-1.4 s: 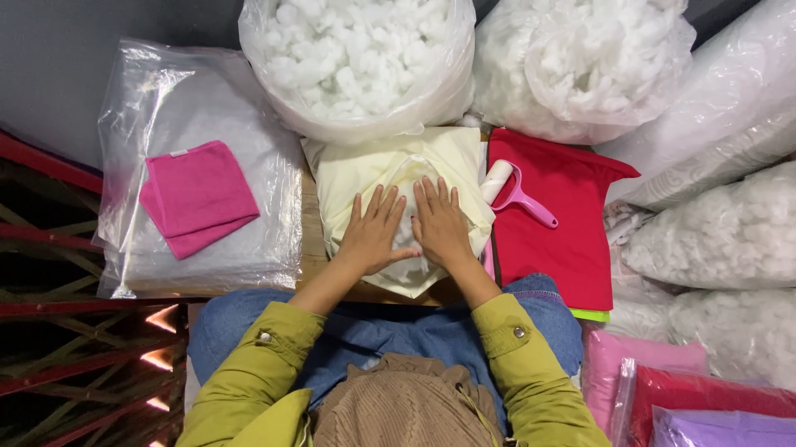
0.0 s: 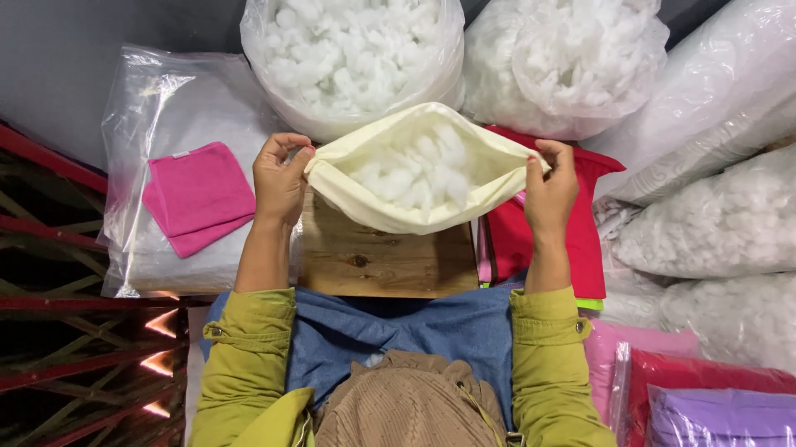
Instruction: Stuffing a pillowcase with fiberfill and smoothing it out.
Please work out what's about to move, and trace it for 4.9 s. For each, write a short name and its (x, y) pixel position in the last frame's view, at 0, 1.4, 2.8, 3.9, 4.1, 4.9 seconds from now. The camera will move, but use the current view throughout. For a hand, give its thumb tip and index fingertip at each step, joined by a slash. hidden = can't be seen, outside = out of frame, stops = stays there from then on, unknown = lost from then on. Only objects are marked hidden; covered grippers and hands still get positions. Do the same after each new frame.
cream pillowcase stuffed with fiberfill: (420, 171) (405, 203) (395, 210) stops
left hand: (310, 149)/(301, 142) (348, 211)/(343, 208) (403, 221)/(400, 190) (419, 246)/(405, 190) (409, 228)/(406, 190) (395, 211)/(389, 189)
right hand: (529, 161)/(536, 145) (425, 238)/(441, 200) (412, 207)/(419, 190) (430, 207)/(421, 196) (419, 229)/(421, 193) (417, 212)/(417, 190)

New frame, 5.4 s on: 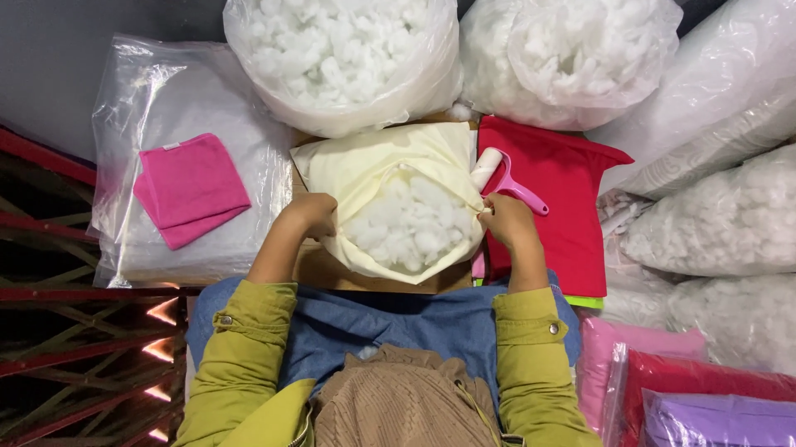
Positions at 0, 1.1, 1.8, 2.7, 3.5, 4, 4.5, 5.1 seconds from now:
cream pillowcase stuffed with fiberfill: (396, 199) (384, 184) (371, 197) (392, 190) (402, 222) (393, 224) (392, 218) (397, 214)
left hand: (330, 236)/(329, 223) (265, 144)/(266, 134) (453, 200)/(449, 198) (386, 202)/(381, 200) (403, 259)/(398, 227) (386, 228)/(363, 203) (383, 217)/(365, 190) (415, 284)/(405, 238)
right hand: (481, 219)/(484, 210) (491, 178)/(485, 188) (461, 198)/(454, 207) (508, 182)/(506, 187) (405, 241)/(415, 211) (404, 209)/(413, 190) (408, 205)/(420, 177) (421, 262)/(422, 222)

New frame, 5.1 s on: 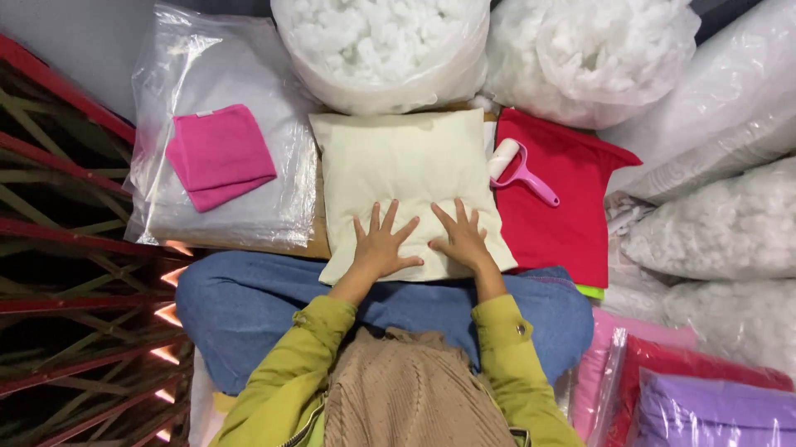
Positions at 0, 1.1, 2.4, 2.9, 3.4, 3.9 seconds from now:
cream pillowcase stuffed with fiberfill: (410, 196) (422, 181) (405, 193) (406, 205) (403, 201) (406, 184)
left hand: (423, 264)/(417, 220) (387, 169)/(371, 126) (400, 186)/(385, 158) (396, 183)/(380, 155) (406, 205)/(389, 179) (404, 225)/(384, 203)
right hand: (430, 244)/(433, 206) (484, 177)/(499, 149) (408, 176)/(416, 153) (412, 173)/(421, 148) (429, 193)/(436, 172) (442, 218)/(462, 193)

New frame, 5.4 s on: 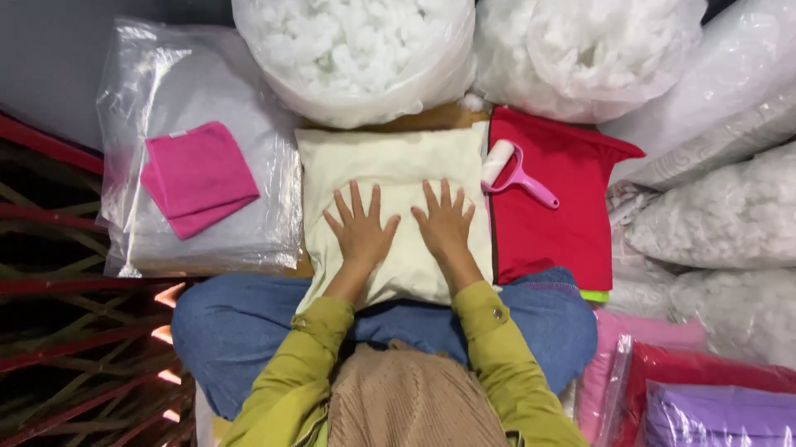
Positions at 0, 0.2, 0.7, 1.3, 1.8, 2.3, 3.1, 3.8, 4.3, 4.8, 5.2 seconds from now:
cream pillowcase stuffed with fiberfill: (396, 214) (399, 218) (396, 224) (410, 208) (410, 203) (412, 193) (406, 198) (414, 207) (394, 221) (399, 206) (400, 197)
left hand: (398, 214)/(377, 186) (404, 200)/(383, 168) (387, 183)/(386, 185) (398, 229)/(380, 201) (406, 187)/(387, 156) (400, 170)/(392, 143) (416, 248)/(403, 216) (385, 183)/(378, 183) (389, 206)/(377, 176) (399, 187)/(387, 158) (395, 223)/(385, 196)
right hand: (413, 205)/(428, 179) (413, 186)/(428, 159) (429, 170)/(435, 174) (438, 213)/(448, 188) (414, 177)/(420, 150) (419, 151)/(426, 126) (427, 234)/(430, 208) (476, 184)/(474, 182) (403, 207)/(413, 180) (411, 177)/(422, 147) (419, 219)/(430, 192)

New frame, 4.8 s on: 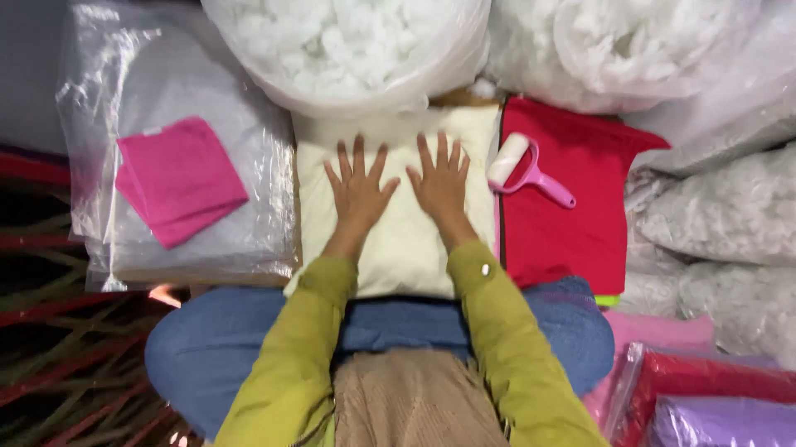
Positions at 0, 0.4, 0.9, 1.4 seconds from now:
cream pillowcase stuffed with fiberfill: (397, 201) (398, 192) (401, 184) (401, 183)
left hand: (396, 182)/(384, 151) (393, 219)/(382, 191) (392, 216)/(385, 190) (398, 271)/(387, 237)
right hand: (409, 171)/(420, 140) (418, 215)/(429, 186) (414, 244)/(417, 219) (421, 233)/(420, 229)

